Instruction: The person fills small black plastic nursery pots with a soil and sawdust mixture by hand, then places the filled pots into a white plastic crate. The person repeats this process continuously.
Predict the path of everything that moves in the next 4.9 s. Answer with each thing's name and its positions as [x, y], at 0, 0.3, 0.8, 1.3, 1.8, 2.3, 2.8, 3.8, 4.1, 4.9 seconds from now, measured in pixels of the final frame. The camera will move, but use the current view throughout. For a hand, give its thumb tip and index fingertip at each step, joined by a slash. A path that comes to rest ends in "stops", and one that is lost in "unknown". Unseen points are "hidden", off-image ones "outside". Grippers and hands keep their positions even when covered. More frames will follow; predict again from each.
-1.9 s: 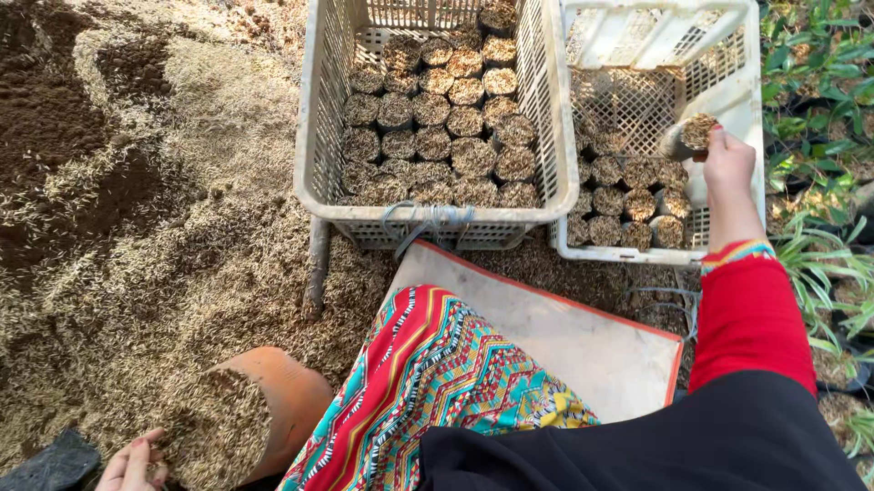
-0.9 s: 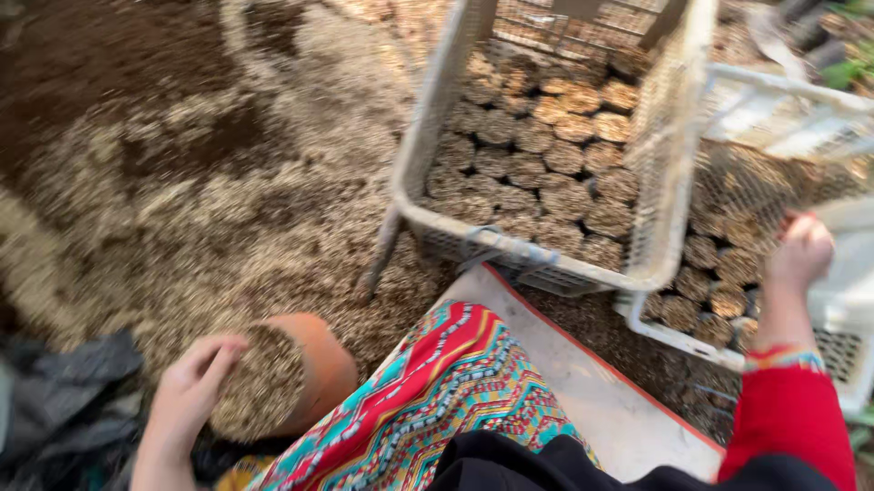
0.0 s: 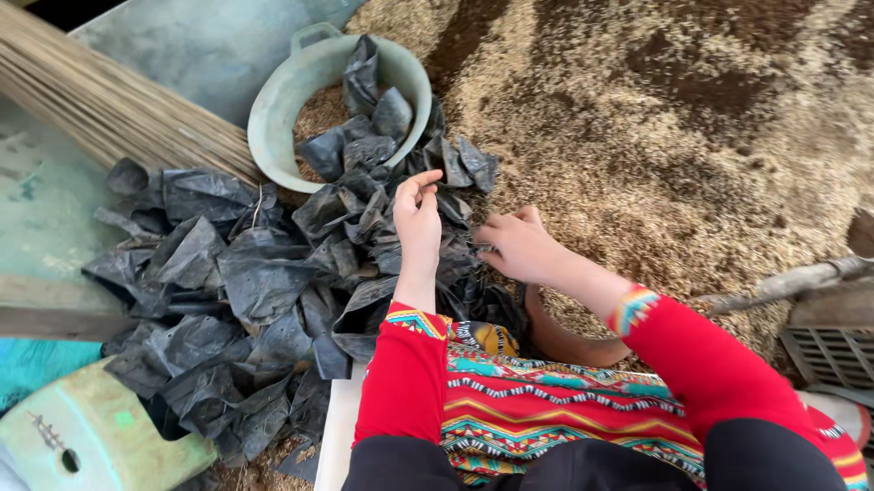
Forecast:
small black plastic nursery pot: [462, 248] [449, 207] [512, 201] [545, 214] [553, 219] [544, 213] [526, 218] [531, 214] [530, 208] [544, 199]
left hand: [432, 190]/[437, 178] [417, 191]/[425, 176] [499, 194]/[489, 197] [517, 233]/[505, 225] [527, 233]/[553, 216] [522, 212]/[530, 202] [503, 216]/[507, 198] [515, 216]/[526, 194] [515, 213]/[524, 190] [523, 207]/[531, 181]
right hand: [481, 257]/[480, 242] [460, 204]/[473, 200] [528, 205]/[526, 206] [566, 217]/[574, 205] [577, 214]/[573, 204] [596, 161]/[622, 129] [620, 228]/[627, 206] [587, 211]/[585, 201] [601, 194]/[603, 191] [608, 224]/[623, 193]

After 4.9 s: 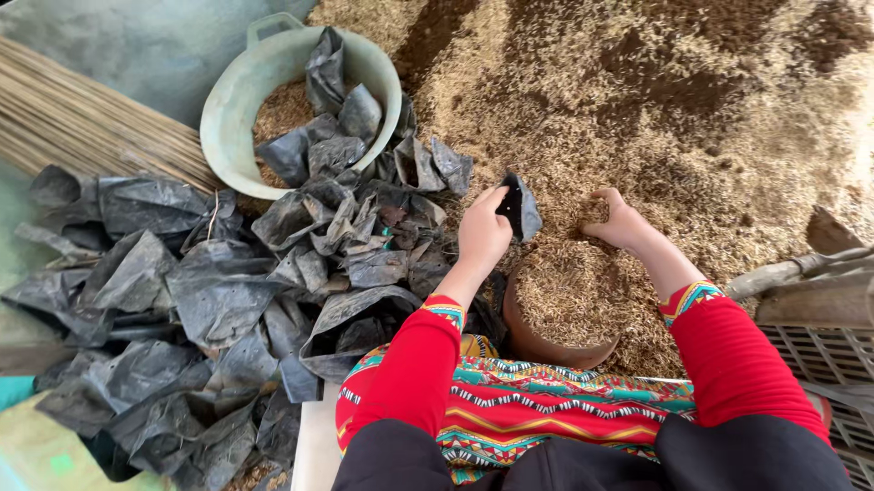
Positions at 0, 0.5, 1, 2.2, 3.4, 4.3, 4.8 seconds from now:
small black plastic nursery pot: [518, 207] [530, 227] [531, 219] [529, 222] [524, 223] [532, 220] [527, 228]
left hand: [496, 216]/[503, 188] [512, 227]/[511, 220] [512, 223]/[515, 202] [510, 222]/[514, 197] [506, 221]/[511, 204] [509, 228]/[523, 196] [503, 231]/[508, 208]
right hand: [582, 229]/[594, 196] [510, 168]/[511, 169] [566, 188]/[567, 180] [582, 192]/[567, 188] [531, 206]/[529, 185] [576, 253]/[576, 231] [531, 196]/[528, 187]

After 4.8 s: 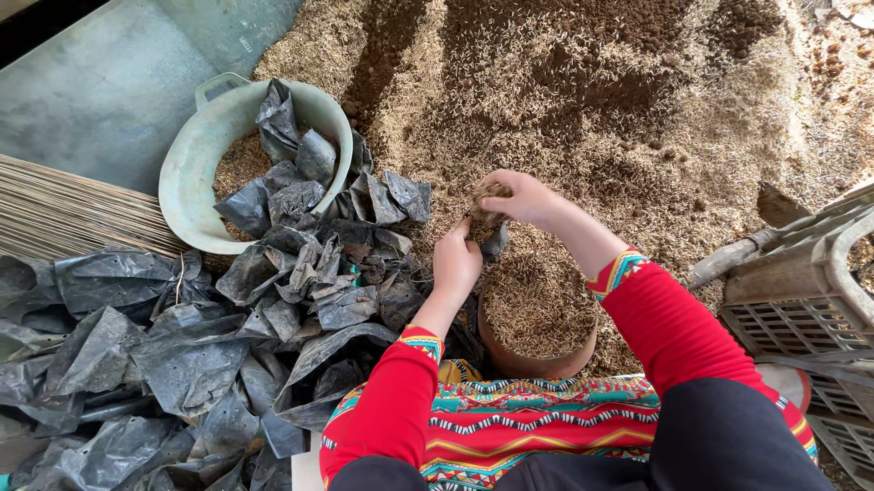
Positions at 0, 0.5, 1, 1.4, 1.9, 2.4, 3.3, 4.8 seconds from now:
left hand: [466, 243]/[468, 219] [460, 236]/[449, 210] [470, 224]/[476, 226] [463, 221]/[460, 217] [463, 223]/[448, 224] [460, 222]/[455, 230] [464, 230]/[458, 249] [463, 227]/[453, 243]
right hand: [485, 205]/[481, 197] [510, 227]/[475, 229] [515, 174]/[510, 172] [517, 230]/[504, 202] [543, 243]/[531, 228] [477, 229]/[470, 222] [546, 241]/[549, 220] [595, 220]/[594, 221]

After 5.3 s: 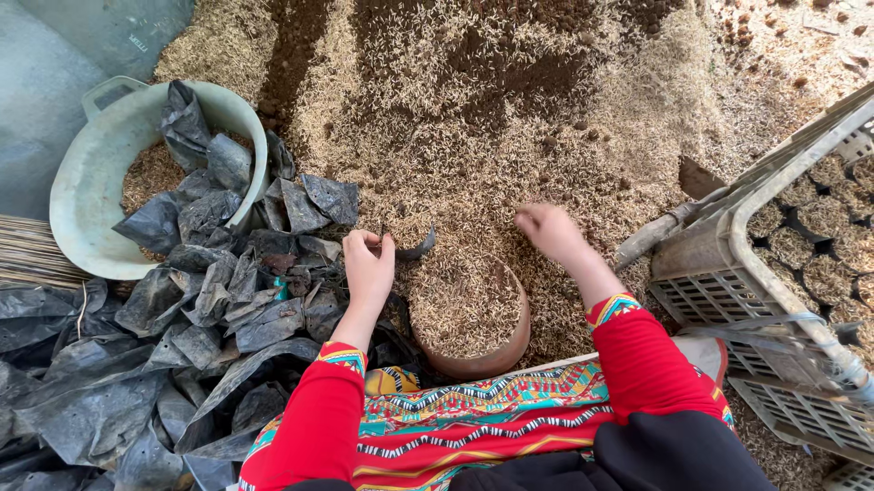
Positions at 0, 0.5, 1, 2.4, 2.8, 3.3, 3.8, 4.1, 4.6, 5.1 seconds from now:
left hand: [388, 235]/[376, 242] [393, 235]/[390, 216] [394, 235]/[388, 215] [393, 237]/[393, 214] [399, 242]/[402, 218] [388, 238]/[395, 215] [388, 231]/[397, 216] [395, 234]/[402, 216] [390, 232]/[393, 209] [391, 232]/[393, 218]
right hand: [513, 219]/[515, 213] [502, 229]/[498, 204] [518, 201]/[523, 203] [564, 206]/[559, 201] [632, 146]/[615, 145] [548, 147]/[548, 127] [555, 162]/[566, 174] [539, 194]/[545, 204] [497, 248]/[505, 221] [503, 245]/[502, 230]

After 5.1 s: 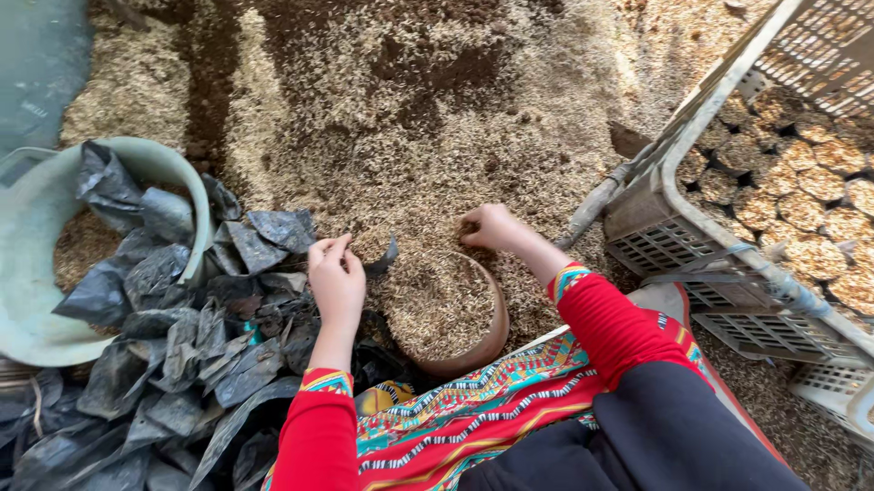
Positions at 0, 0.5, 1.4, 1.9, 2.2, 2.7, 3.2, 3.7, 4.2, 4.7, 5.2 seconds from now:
small black plastic nursery pot: [373, 251] [373, 252] [375, 251] [374, 249] [405, 259] [416, 290] [420, 294] [417, 302] [425, 300] [423, 296] [422, 305]
left hand: [349, 251]/[348, 237] [348, 261]/[347, 237] [351, 251]/[346, 269] [348, 248]/[349, 264] [375, 266]/[384, 285] [399, 283]/[408, 299] [402, 286]/[400, 305] [397, 282]/[401, 297] [408, 288]/[413, 303] [400, 270]/[388, 288] [395, 275]/[392, 288]
right hand: [462, 242]/[459, 227] [367, 227]/[361, 206] [416, 240]/[414, 233] [373, 224]/[390, 228] [410, 231]/[424, 231] [416, 270]/[410, 250] [420, 284]/[412, 276] [425, 299]/[403, 293] [432, 295]/[414, 289] [427, 277]/[411, 263] [428, 298]/[406, 288]

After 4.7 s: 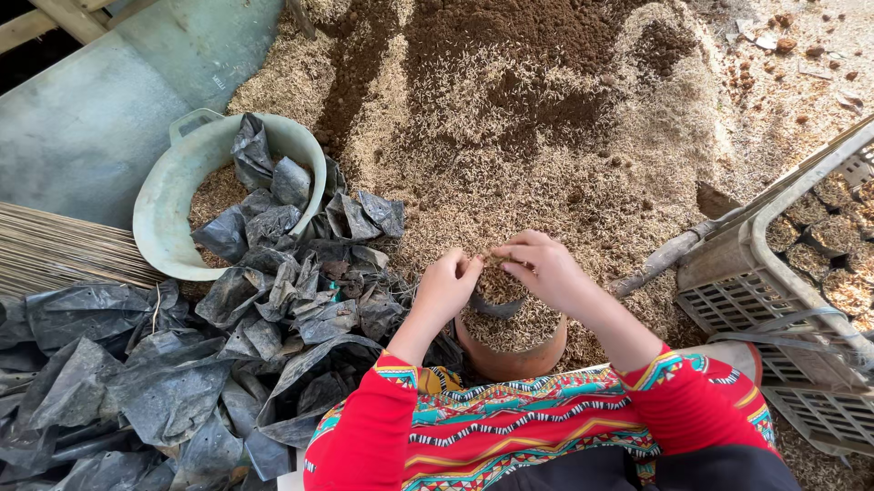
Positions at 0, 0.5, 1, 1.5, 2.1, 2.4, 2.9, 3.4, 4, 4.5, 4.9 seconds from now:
left hand: [479, 260]/[464, 275] [476, 263]/[469, 275] [478, 262]/[469, 271] [499, 299]/[489, 254] [489, 297]/[488, 275] [499, 324]/[494, 297] [481, 315]/[494, 302] [504, 315]/[505, 302] [488, 309]/[494, 301] [470, 308]/[483, 306] [475, 311]/[482, 312]
right hand: [507, 267]/[495, 252] [505, 285]/[488, 272] [504, 305]/[491, 296] [514, 282]/[505, 265] [514, 286]/[496, 275] [522, 290]/[499, 278] [516, 291]/[500, 281] [551, 245]/[545, 229] [557, 251]/[554, 239] [505, 282]/[490, 266] [508, 294]/[489, 287]

